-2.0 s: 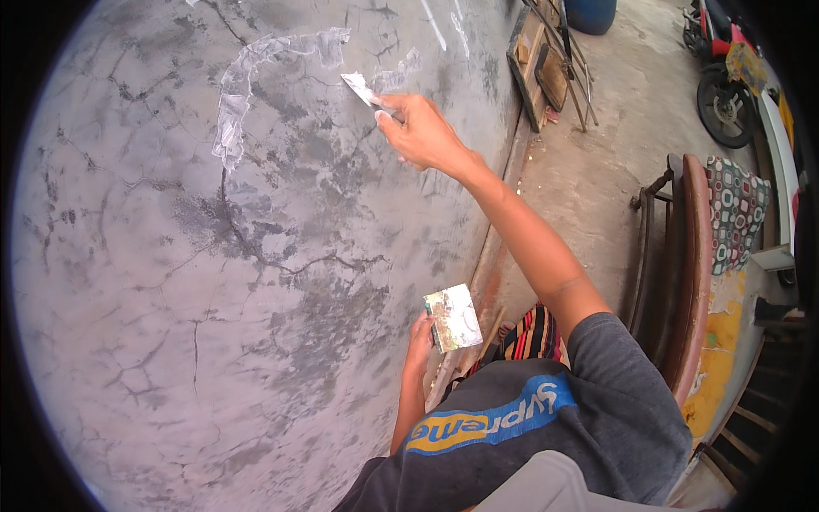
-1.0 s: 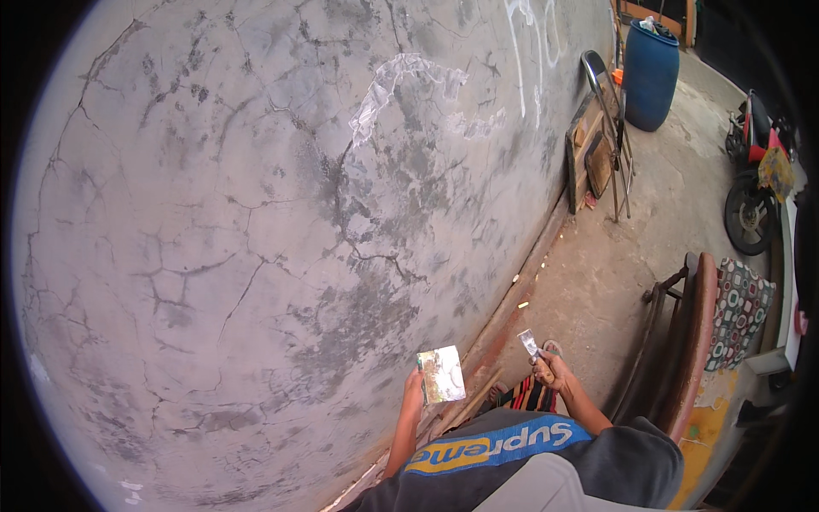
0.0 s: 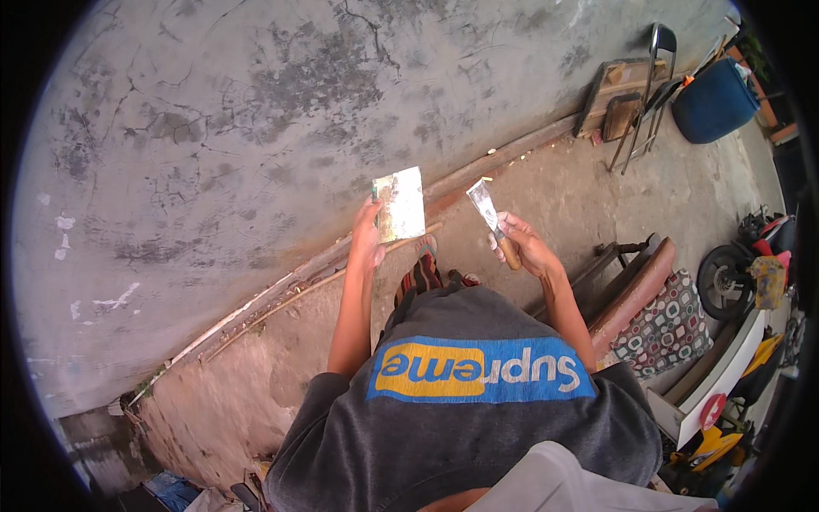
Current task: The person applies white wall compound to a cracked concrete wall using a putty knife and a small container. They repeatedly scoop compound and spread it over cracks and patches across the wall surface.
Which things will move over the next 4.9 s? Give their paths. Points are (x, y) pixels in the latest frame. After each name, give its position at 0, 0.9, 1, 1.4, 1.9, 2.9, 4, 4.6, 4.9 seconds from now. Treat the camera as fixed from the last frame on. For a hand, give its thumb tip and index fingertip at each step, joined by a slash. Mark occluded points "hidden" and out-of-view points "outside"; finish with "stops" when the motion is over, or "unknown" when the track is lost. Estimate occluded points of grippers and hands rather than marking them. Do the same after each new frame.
narrow putty knife with wooden handle: (495, 227) (511, 223) (512, 220) (466, 229) (451, 247) (406, 80) (363, 55) (385, 53) (385, 57)
wide scraper plate with white compound: (398, 205) (404, 221) (401, 222) (406, 225) (414, 235) (224, 212) (223, 196) stops
left hand: (377, 199)/(385, 192) (382, 213)/(386, 202) (379, 214)/(383, 203) (384, 218)/(383, 206) (390, 228)/(390, 222) (209, 186)/(217, 184) (212, 172)/(224, 168) stops
right hand: (501, 221)/(490, 225) (512, 234)/(505, 232) (516, 231)/(507, 225) (496, 233)/(476, 222) (476, 244)/(478, 246) (398, 90)/(405, 76) (345, 61)/(370, 47) (375, 64)/(388, 52) (376, 69)/(387, 57)

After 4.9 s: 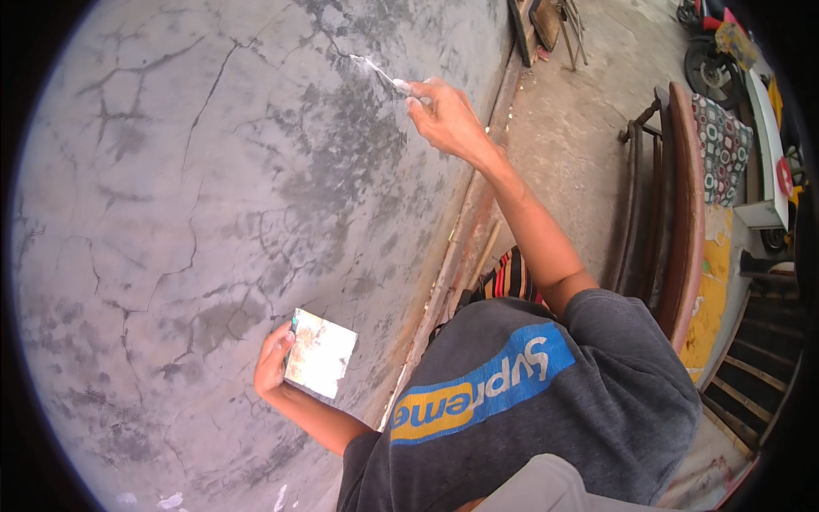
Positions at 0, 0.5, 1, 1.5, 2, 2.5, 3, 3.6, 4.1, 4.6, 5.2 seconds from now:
narrow putty knife with wooden handle: (403, 88) (386, 69) (388, 68) (388, 61) (383, 66) (402, 89) (406, 93) (416, 119) (389, 124) (411, 99) (400, 104)
wide scraper plate with white compound: (320, 353) (320, 351) (317, 351) (318, 349) (318, 350) (314, 357) (317, 358) (309, 361) stops
right hand: (408, 104)/(402, 88) (391, 92)/(386, 73) (392, 91)/(384, 71) (400, 90)/(390, 69) (393, 92)/(384, 72) (411, 104)/(403, 87) (411, 110)/(407, 95) (417, 131)/(407, 113) (394, 133)/(389, 117) (418, 108)/(404, 96) (408, 115)/(399, 100)

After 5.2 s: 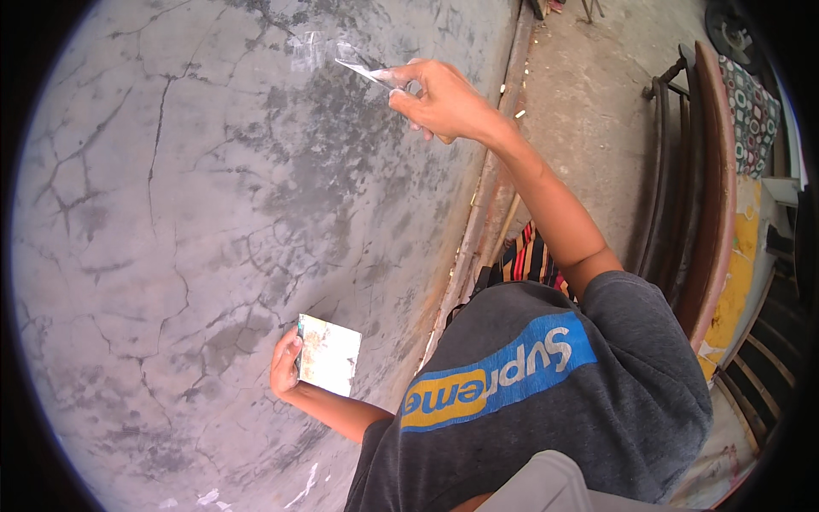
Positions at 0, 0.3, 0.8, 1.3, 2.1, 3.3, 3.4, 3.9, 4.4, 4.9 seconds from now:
narrow putty knife with wooden handle: (386, 83) (386, 66) (406, 18) (396, 5) (403, 25) (505, 225) (504, 210) (428, 118) (430, 125) (427, 125)
wide scraper plate with white compound: (328, 355) (329, 356) (336, 359) (334, 361) (330, 360) (307, 372) (300, 370) (295, 377) stops
left hand: (294, 341)/(300, 326) (296, 342)/(300, 328) (302, 348)/(307, 335) (301, 350)/(303, 336) (297, 350)/(301, 336) (273, 357)/(279, 340) (268, 357)/(276, 337) (264, 363)/(271, 343) (267, 364)/(276, 348) (267, 367)/(275, 348)
right hand: (396, 96)/(386, 78) (392, 83)/(382, 60) (436, 12)/(387, 34) outside/(379, 20) (425, 23)/(378, 42) (506, 214)/(498, 207) (506, 203)/(496, 197) (431, 129)/(425, 114) (429, 136)/(427, 116) (425, 136)/(424, 118)

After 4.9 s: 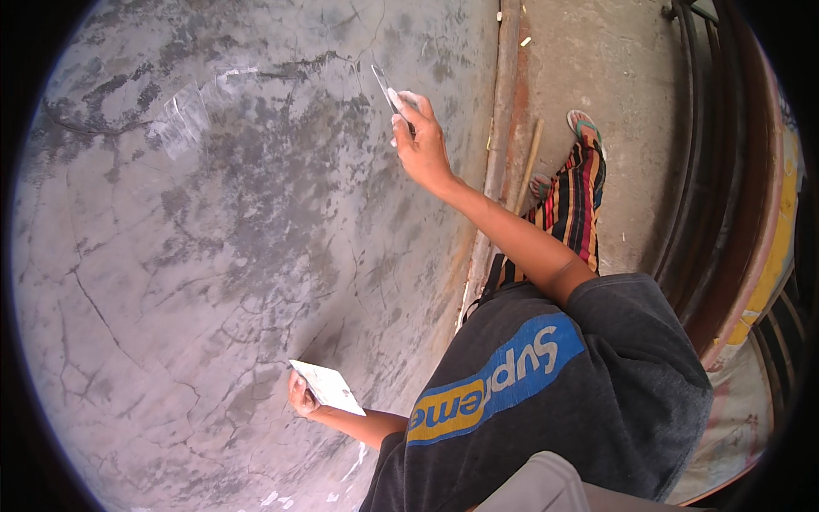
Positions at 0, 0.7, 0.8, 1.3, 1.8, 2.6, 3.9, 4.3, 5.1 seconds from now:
narrow putty knife with wooden handle: (395, 104) (435, 212) (454, 226) (562, 208) (613, 205) (669, 210) (644, 223) stops
wide scraper plate with white compound: (326, 387) (323, 385) (324, 388) (361, 377) (499, 348) (562, 314) (568, 285) (563, 268) (564, 259)
left hand: (295, 384)/(300, 361) (291, 380)/(297, 358) (291, 380)/(297, 358) (328, 374)/(334, 350) (483, 356)/(490, 340) (542, 332)/(549, 307) (550, 306)/(557, 281) (544, 291)/(552, 267) (545, 283)/(553, 261)
right hand: (397, 118)/(391, 96) (433, 222)/(431, 205) (451, 231)/(447, 223) (562, 203)/(551, 202) (614, 203)/(608, 207) (668, 213)/(660, 212) (646, 230)/(643, 231) (640, 225)/(640, 226) (643, 222)/(640, 223)

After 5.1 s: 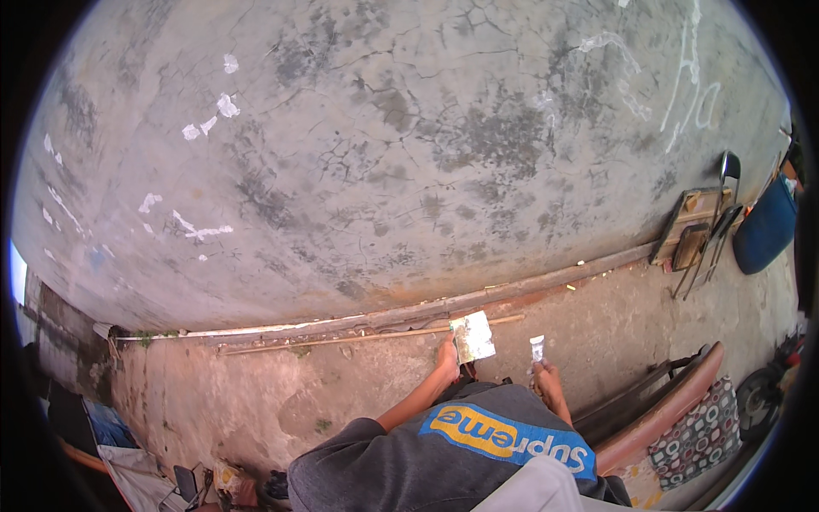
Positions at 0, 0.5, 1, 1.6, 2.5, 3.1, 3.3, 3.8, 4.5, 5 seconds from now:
narrow putty knife with wooden handle: (537, 362) (531, 336) (506, 212) (464, 92) (468, 85) (454, 71) (455, 66) (443, 76) (458, 65) (445, 63)
wide scraper plate with white compound: (472, 337) (447, 330) (408, 302) (354, 295) (360, 294) (406, 290) (423, 294) (432, 278) (402, 273) (416, 268)
left hand: (450, 331)/(465, 332) (427, 324)/(440, 323) (387, 298)/(401, 295) (336, 290)/(349, 288) (344, 287)/(356, 286) (386, 288)/(400, 284) (403, 293)/(416, 289) (411, 277)/(424, 275) (383, 270)/(398, 268) (396, 264)/(409, 263)
right hand: (535, 362)/(531, 365) (539, 332)/(527, 340) (505, 210)/(503, 200) (476, 107)/(462, 86) (492, 93)/(457, 79) (481, 65)/(441, 67) (489, 61)/(449, 60) (472, 76)/(437, 74) (484, 70)/(451, 63) (471, 58)/(438, 62)

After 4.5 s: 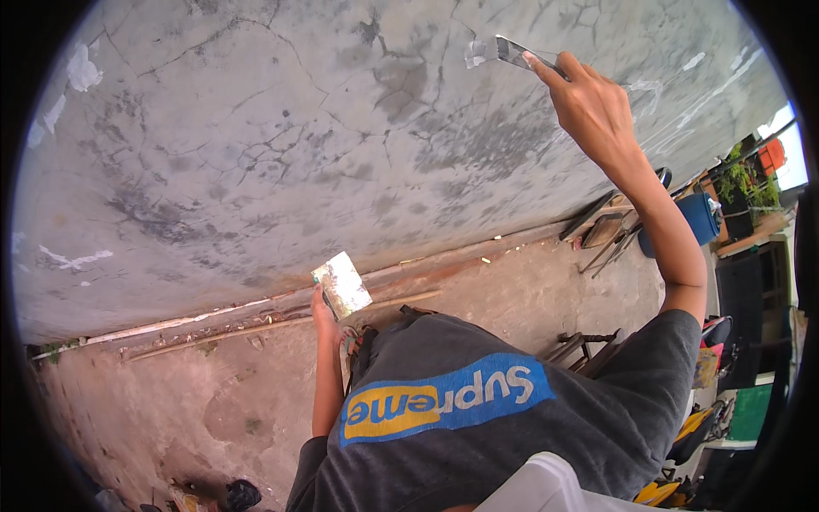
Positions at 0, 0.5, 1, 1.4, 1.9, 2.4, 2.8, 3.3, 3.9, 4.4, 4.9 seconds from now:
narrow putty knife with wooden handle: (532, 61) (512, 47) (499, 27) (503, 36) (504, 42) (494, 78) (534, 69) (551, 73) (506, 100) (494, 105) (516, 68)
wide scraper plate with white compound: (342, 285) (358, 277) (365, 276) (362, 275) (355, 282) (356, 277) (352, 278) (354, 284) (331, 289) (338, 294) (343, 288)
left hand: (319, 285)/(333, 276) (333, 275)/(346, 268) (341, 274)/(353, 269) (340, 275)/(352, 269) (334, 280)/(348, 271) (332, 275)/(346, 268) (329, 277)/(342, 269) (331, 283)/(345, 274) (309, 284)/(322, 278) (315, 289)/(327, 283) (321, 288)/(334, 280)
right hand: (566, 86)/(527, 55) (551, 59)/(507, 43) (535, 25)/(493, 19) (551, 47)/(510, 31) (555, 58)/(513, 35) (534, 97)/(498, 74) (563, 94)/(531, 68) (570, 96)/(555, 70) (501, 115)/(513, 90) (489, 115)/(501, 94) (556, 71)/(562, 75)

